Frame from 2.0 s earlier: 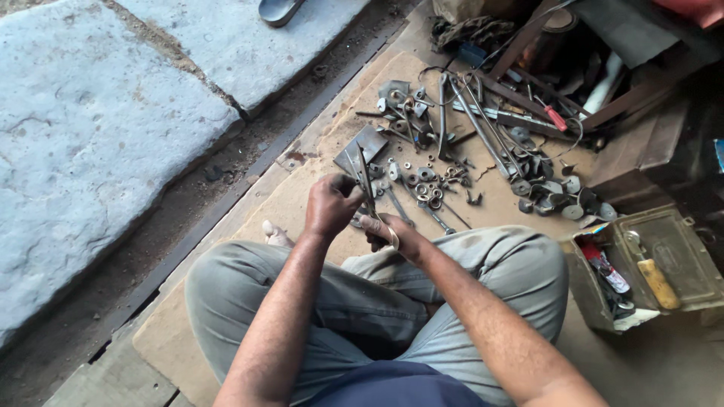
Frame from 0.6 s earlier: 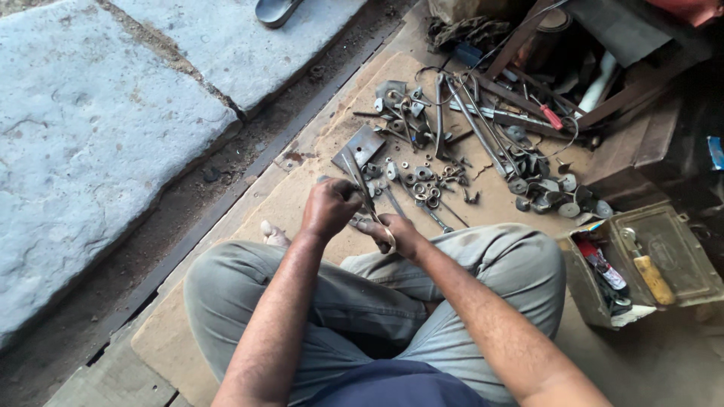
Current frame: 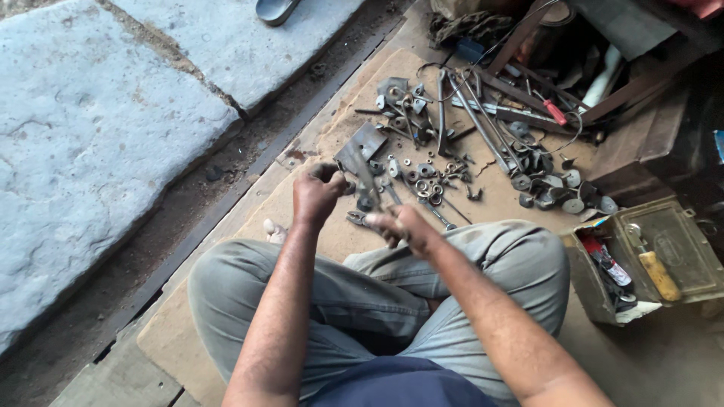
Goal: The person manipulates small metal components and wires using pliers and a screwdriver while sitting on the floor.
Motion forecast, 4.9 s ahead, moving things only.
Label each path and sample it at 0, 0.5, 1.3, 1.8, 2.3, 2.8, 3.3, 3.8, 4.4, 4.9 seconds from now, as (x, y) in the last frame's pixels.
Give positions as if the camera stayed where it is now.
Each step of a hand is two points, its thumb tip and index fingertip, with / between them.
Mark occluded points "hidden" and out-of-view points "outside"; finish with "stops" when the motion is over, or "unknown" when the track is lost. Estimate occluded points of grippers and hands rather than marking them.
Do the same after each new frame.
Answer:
large metal scissors with brass handles: (373, 194) (475, 131) (460, 128) (471, 125) (483, 125) (474, 133) (388, 188) (364, 209) stops
gray rubber cup washer: (520, 181) (520, 181) (520, 181) (516, 192) (504, 184) (387, 168) (333, 175) (344, 172) (348, 181) (347, 183)
left hand: (339, 175)/(339, 168) (362, 189)/(357, 193) (448, 192)/(440, 182) (511, 200)/(528, 184) (485, 158)/(489, 156) (385, 171)/(384, 162) (324, 175)/(326, 169) (331, 171)/(336, 172) (341, 177)/(345, 179) (341, 175)/(346, 182)
right hand: (369, 221)/(377, 226) (458, 154)/(469, 164) (453, 164)/(467, 166) (458, 160)/(473, 177) (470, 146)/(474, 159) (460, 151)/(455, 170) (377, 220)/(384, 217) (361, 228)/(357, 240) (362, 223)/(362, 238) (353, 234)/(361, 241)

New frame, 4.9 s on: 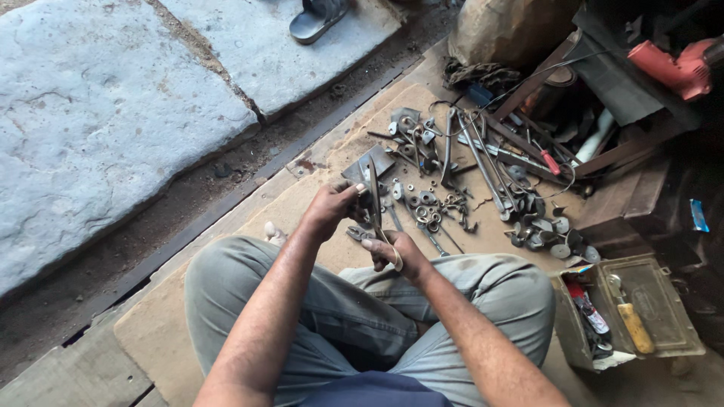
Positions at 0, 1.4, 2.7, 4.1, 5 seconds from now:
large metal scissors with brass handles: (377, 217) (468, 259) (447, 232) (438, 235) (446, 227)
gray rubber cup washer: (363, 197) (502, 274) (442, 199) (444, 182) (452, 186)
left hand: (361, 187)/(364, 195) (463, 223)/(457, 225) (444, 205)/(445, 216) (429, 202)/(432, 211) (436, 206)/(441, 215)
right hand: (366, 242)/(370, 250) (452, 288)/(433, 276) (440, 242)/(430, 255) (431, 254)/(431, 265) (436, 235)/(423, 232)

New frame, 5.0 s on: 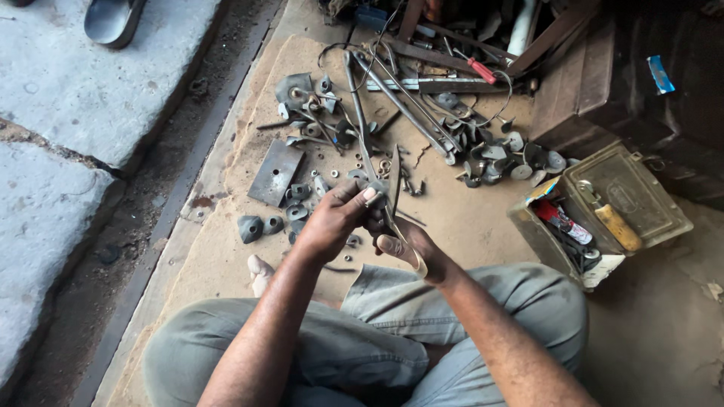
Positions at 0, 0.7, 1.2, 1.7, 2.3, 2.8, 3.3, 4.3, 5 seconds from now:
gray rubber cup washer: (377, 197) (372, 204) (356, 198) (367, 185) (362, 196) (364, 194) (365, 201) (363, 191) (369, 201)
left hand: (370, 191)/(380, 196) (369, 198)/(372, 209) (356, 193)/(357, 201) (364, 189)/(372, 190) (358, 194)/(364, 198) (360, 180)/(364, 191) (368, 194)/(363, 209) (367, 191)/(361, 187) (376, 206)/(368, 200)
right hand: (382, 242)/(366, 229) (380, 254)/(376, 251) (382, 253)/(391, 255) (377, 240)/(372, 230) (383, 248)/(384, 252) (377, 244)/(385, 254) stops

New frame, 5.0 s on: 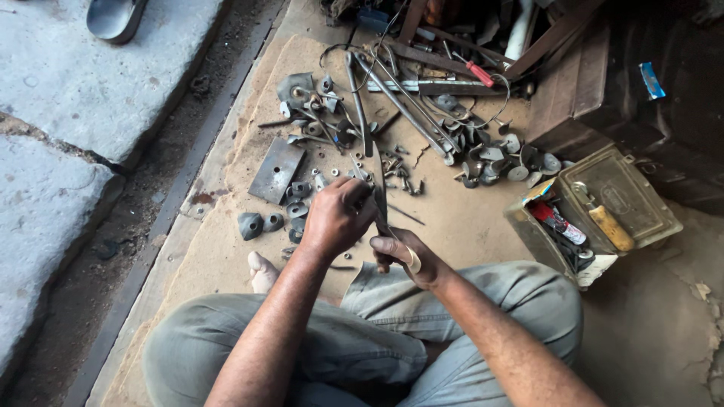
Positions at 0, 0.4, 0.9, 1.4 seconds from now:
left hand: (373, 202)/(365, 196) (364, 196)/(356, 187) (361, 199)/(356, 193) (357, 204)/(351, 194)

